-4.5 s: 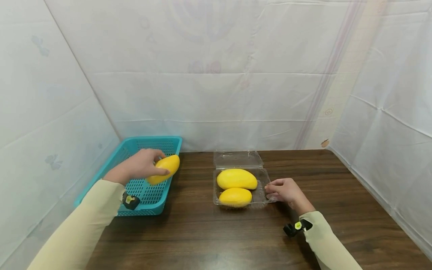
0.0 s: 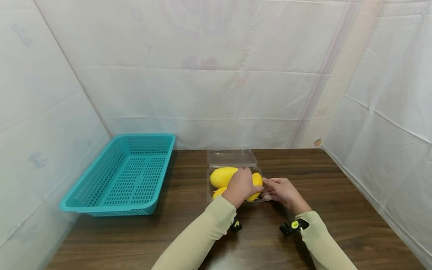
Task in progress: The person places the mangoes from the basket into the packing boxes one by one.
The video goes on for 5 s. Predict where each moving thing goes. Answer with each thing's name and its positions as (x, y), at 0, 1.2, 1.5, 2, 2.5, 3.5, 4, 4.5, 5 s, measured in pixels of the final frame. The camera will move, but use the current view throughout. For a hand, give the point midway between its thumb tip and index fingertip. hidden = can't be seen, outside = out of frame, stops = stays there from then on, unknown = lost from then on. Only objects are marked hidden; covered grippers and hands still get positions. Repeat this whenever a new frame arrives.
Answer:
left hand: (251, 185) (219, 164) (204, 163) (205, 169) stops
right hand: (256, 183) (258, 174) (257, 166) (252, 166) stops

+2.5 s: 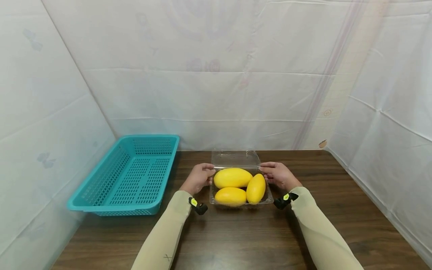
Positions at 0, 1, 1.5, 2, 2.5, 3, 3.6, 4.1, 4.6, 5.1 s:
left hand: (209, 169) (208, 167) (209, 168) (209, 169) (208, 169) (206, 171) (205, 173) (205, 183) (206, 192) (207, 193)
right hand: (255, 168) (255, 167) (255, 168) (256, 169) (256, 169) (257, 169) (260, 170) (262, 180) (263, 188) (264, 191)

